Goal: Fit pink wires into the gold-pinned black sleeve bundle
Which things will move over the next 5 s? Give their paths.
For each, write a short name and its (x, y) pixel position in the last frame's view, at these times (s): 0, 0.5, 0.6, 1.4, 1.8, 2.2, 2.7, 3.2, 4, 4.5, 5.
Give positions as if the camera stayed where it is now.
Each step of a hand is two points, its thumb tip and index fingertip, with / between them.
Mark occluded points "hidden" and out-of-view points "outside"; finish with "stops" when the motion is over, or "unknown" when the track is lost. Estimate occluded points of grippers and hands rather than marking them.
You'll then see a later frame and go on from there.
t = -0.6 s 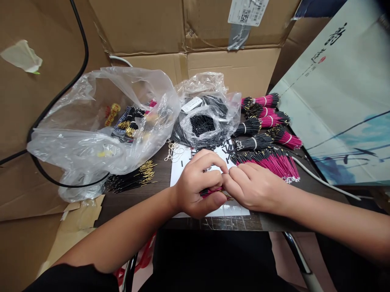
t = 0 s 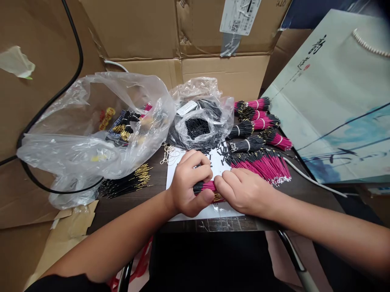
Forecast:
bunch of pink wires with black sleeves: (208, 187) (287, 157) (287, 157) (280, 165) hidden hidden hidden hidden hidden hidden hidden
left hand: (217, 195)/(209, 186) (204, 177)/(217, 163) (207, 176)/(218, 164) (208, 165)/(217, 161) (195, 162)/(204, 151) (259, 174)/(258, 161) (278, 168)/(271, 157) (271, 149)/(266, 147) stops
right hand: (220, 186)/(220, 183) (284, 166)/(288, 168) (287, 165)/(291, 164) (277, 171)/(283, 158) (283, 178)/(285, 164) (279, 176)/(276, 161) (282, 173)/(279, 159) (279, 173)/(277, 163) stops

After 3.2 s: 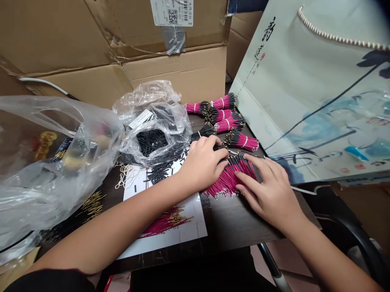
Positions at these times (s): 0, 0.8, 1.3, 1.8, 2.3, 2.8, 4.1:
left hand: (227, 161)/(225, 158) (225, 161)/(225, 158) (226, 161)/(225, 159) (226, 160)/(227, 159) (229, 161)/(228, 160) (228, 160)/(226, 159) (205, 208)/(208, 207)
right hand: (240, 186)/(238, 175) (242, 186)/(236, 174) (242, 186)/(238, 175) (242, 185)/(236, 173) (242, 184)/(235, 171) (241, 186)/(235, 172) (220, 212)/(216, 209)

